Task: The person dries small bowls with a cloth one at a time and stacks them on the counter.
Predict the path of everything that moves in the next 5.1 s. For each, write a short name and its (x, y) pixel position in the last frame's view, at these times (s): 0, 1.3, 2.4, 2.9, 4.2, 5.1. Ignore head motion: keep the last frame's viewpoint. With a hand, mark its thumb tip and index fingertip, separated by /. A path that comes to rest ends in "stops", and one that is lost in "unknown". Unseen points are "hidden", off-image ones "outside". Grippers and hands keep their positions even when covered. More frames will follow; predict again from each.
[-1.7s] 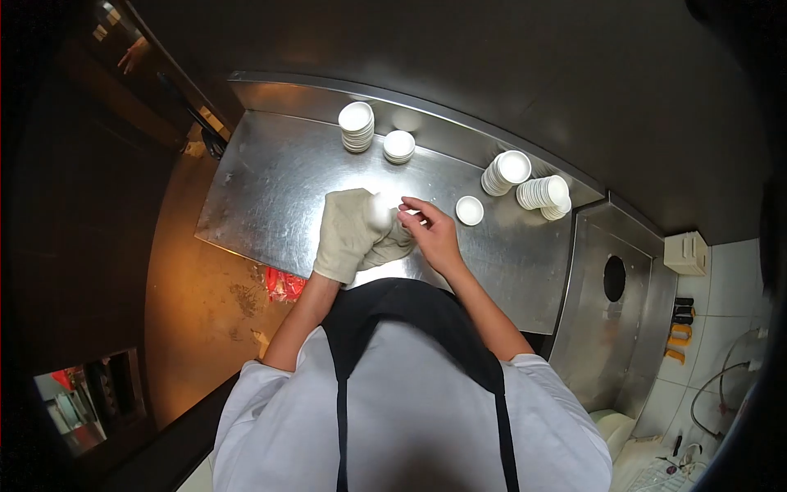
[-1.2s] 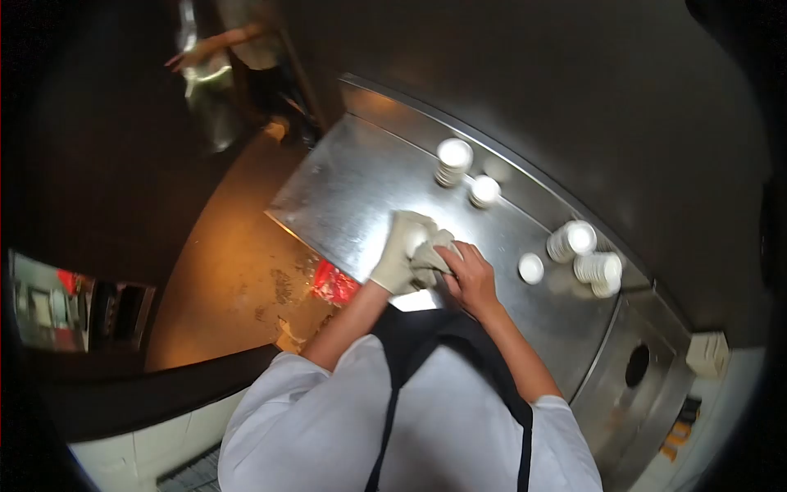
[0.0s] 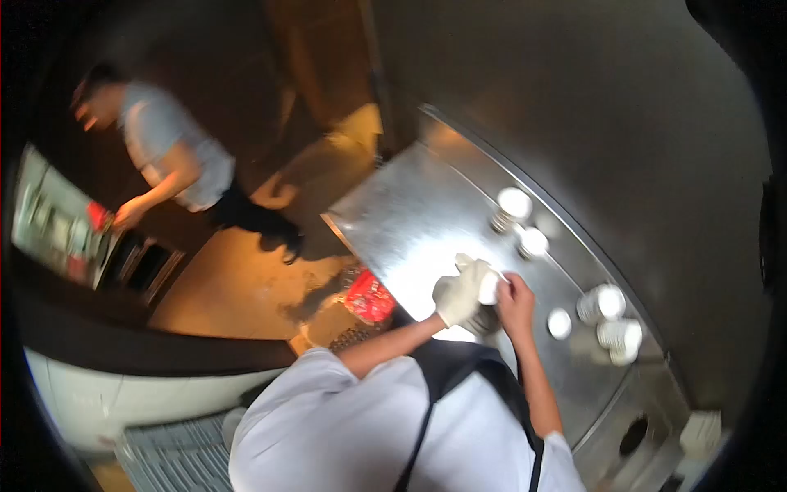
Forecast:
gray-beige drying cloth: (465, 301) (490, 300) (472, 288) (478, 282) (495, 299) (478, 290)
small white bowl: (489, 288) (539, 242) (539, 242) (539, 242) hidden hidden
small white bowl: (559, 323) (610, 371) hidden hidden (539, 240) (539, 240)
small white bowl: (610, 301) (610, 301) (610, 301) (610, 301) (612, 299) (463, 268)
left hand: (483, 283)/(486, 272) (491, 281)/(497, 270) (473, 253)/(490, 258) (492, 263)/(497, 267) (482, 264)/(488, 277) (458, 240)/(471, 247)
right hand: (501, 283)/(503, 276) (605, 384)/(604, 383) (477, 294)/(482, 277) (491, 282)/(504, 275) (596, 304)/(605, 297) (497, 313)/(508, 293)

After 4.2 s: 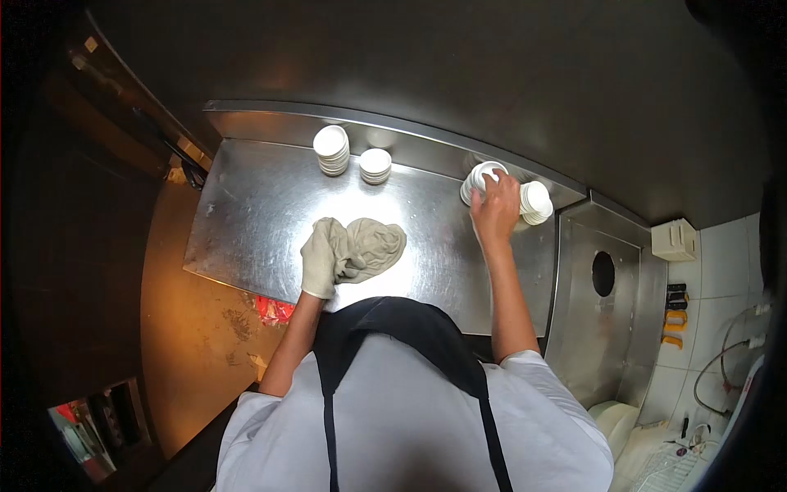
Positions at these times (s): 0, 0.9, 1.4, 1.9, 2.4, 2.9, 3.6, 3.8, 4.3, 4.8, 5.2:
gray-beige drying cloth: (362, 248) (340, 250) (332, 251) (337, 253) (342, 256) (361, 250) (366, 248) (366, 249) (362, 247) (330, 251) (326, 243)
small white bowl: (491, 176) (308, 242) (321, 240) (335, 238) (349, 235) (373, 160) stops
small white bowl: hidden (489, 179) (489, 179) (489, 179) (489, 179) (489, 179) (491, 176) (488, 175) (484, 165) (295, 244) (312, 241)
left hand: (326, 224)/(342, 231) (290, 217)/(305, 215) (318, 221)/(333, 212) (332, 219)/(344, 224) (332, 217)/(338, 220) (328, 222)/(332, 223) (331, 217)/(344, 220) (327, 216)/(340, 221) (322, 213)/(338, 218) (279, 222)/(298, 218) (316, 214)/(335, 208)
right hand: (475, 190)/(481, 178) (376, 257)/(374, 232) (338, 246)/(332, 232) (346, 239)/(348, 226) (354, 230)/(358, 218) (392, 163)/(394, 159) (484, 181)/(489, 181) (481, 180)/(484, 181) (486, 174)/(486, 173) (383, 266)/(374, 247) (339, 249)/(336, 233)

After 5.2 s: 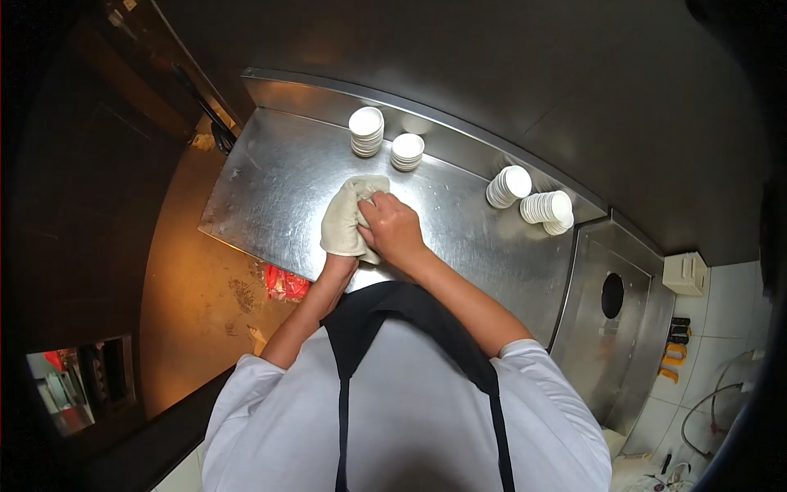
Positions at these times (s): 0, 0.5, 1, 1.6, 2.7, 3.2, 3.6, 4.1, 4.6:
gray-beige drying cloth: (350, 219) (362, 234) (374, 226) (382, 225) (376, 223) (354, 226) (349, 226) (370, 229) (379, 231)
small white bowl: (336, 216) (360, 215) (395, 171) (407, 144) (407, 144) (407, 144) (407, 144) (407, 144) hidden
small white bowl: (518, 181) (518, 181) (518, 181) (514, 180) (473, 172) (325, 214) (337, 217) (353, 220) (409, 148)
left hand: (345, 189)/(365, 186) (346, 190)/(358, 188) (349, 189)/(367, 197) (349, 195)/(363, 199) (353, 194)/(369, 198) (317, 195)/(335, 191) (345, 196)/(364, 192) (338, 200)/(353, 202) (352, 201)/(365, 203)
right hand: (363, 227)/(362, 211) (383, 222)/(385, 208) (404, 171)/(408, 164) (496, 182)/(503, 174) (483, 184)/(478, 179) (392, 245)/(389, 222) (361, 232)/(360, 218) (388, 230)/(390, 207) (415, 154)/(418, 153)

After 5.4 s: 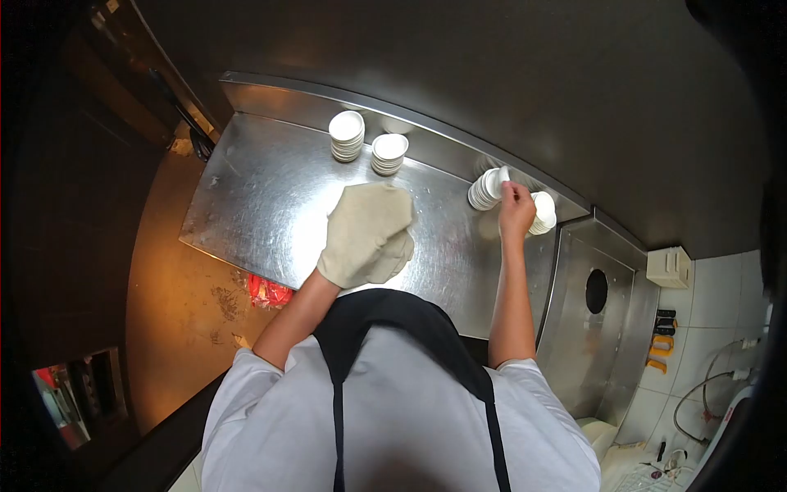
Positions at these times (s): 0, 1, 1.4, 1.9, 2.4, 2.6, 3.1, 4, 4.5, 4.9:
gray-beige drying cloth: (370, 232) (341, 236) (343, 247) (337, 235) (363, 232) (365, 233) (356, 230) (356, 239) (326, 246) (331, 246)
small white bowl: (499, 181) hidden hidden (351, 216) (394, 145) (389, 144) stops
small white bowl: hidden (496, 184) (496, 184) (496, 184) (496, 184) (496, 184) (496, 184) (379, 204) (296, 225) (311, 223)
left hand: (401, 223)/(395, 201) (328, 198)/(355, 197) (345, 208)/(362, 208) (343, 205)/(346, 205) (348, 215)/(344, 215) (359, 225)/(342, 216) (345, 209)/(358, 202) (391, 229)/(377, 211) (314, 216)/(301, 198) (329, 207)/(349, 201)
right hand: (503, 182)/(504, 184) (354, 243)/(346, 230) (357, 233)/(360, 224) (372, 226)/(379, 206) (398, 149)/(405, 145) (393, 146)/(404, 145) (454, 171)/(464, 163) (410, 205)/(414, 188) (366, 256)/(360, 238) (342, 242)/(345, 229)

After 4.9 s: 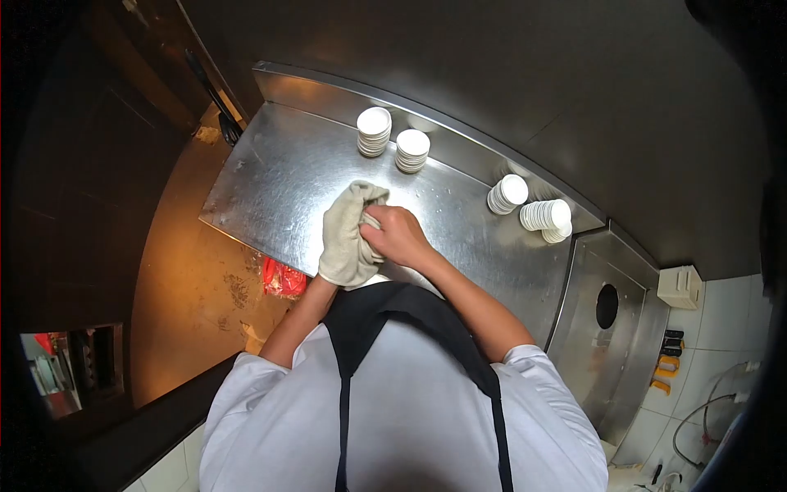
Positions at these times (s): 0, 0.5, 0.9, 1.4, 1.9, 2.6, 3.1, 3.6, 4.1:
gray-beige drying cloth: (352, 231) (360, 237) (381, 236) (383, 236) (388, 237) (367, 232) (336, 223) (349, 242) (358, 236)
small white bowl: (333, 209) (353, 209) (385, 191) (414, 140) stops
small white bowl: (514, 189) (514, 189) (514, 189) (514, 189) (515, 188) (336, 225) (346, 220) (355, 215) (364, 211)
left hand: (354, 192)/(373, 189) (351, 192)/(356, 185) (354, 197)/(361, 197) (353, 202)/(363, 207) (364, 205)/(368, 208) (356, 213)/(346, 202) (343, 189)/(357, 186) (354, 197)/(367, 199) (350, 196)/(357, 197)
right hand: (363, 229)/(366, 217) (382, 228)/(389, 207) (401, 187)/(401, 182) (457, 163)/(463, 155) (511, 203)/(513, 198) (395, 236)/(400, 209) (360, 230)/(351, 212) (361, 227)/(364, 213) (382, 211)/(387, 199)

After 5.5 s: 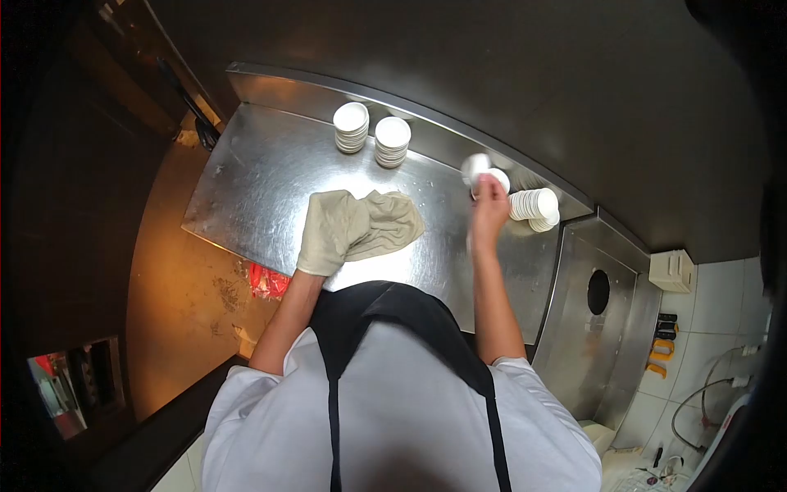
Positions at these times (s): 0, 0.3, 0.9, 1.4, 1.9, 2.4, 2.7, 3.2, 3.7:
gray-beige drying cloth: (364, 226) (345, 228) (326, 231) (339, 236) (340, 240) (356, 240) (359, 232) stops
small white bowl: (476, 170) (311, 219) hidden hidden hidden (353, 208) (392, 133) stops
small white bowl: (497, 182) (497, 182) (497, 182) (497, 182) (497, 182) (497, 182) (497, 182) (495, 182) (449, 170)
left hand: (348, 201)/(353, 205) (346, 215)/(321, 203) (322, 193)/(346, 188) (342, 199)/(356, 199) (338, 197)/(360, 202) (345, 207)/(337, 191) (330, 207)/(329, 196) (344, 211)/(341, 198) (354, 208)/(353, 199)
right hand: (480, 180)/(478, 174) (379, 214)/(386, 186) (338, 228)/(340, 213) (349, 228)/(352, 218) (345, 229)/(349, 217) (363, 202)/(370, 190) (402, 141)/(408, 136) (490, 196)/(497, 188) (449, 193)/(452, 186)

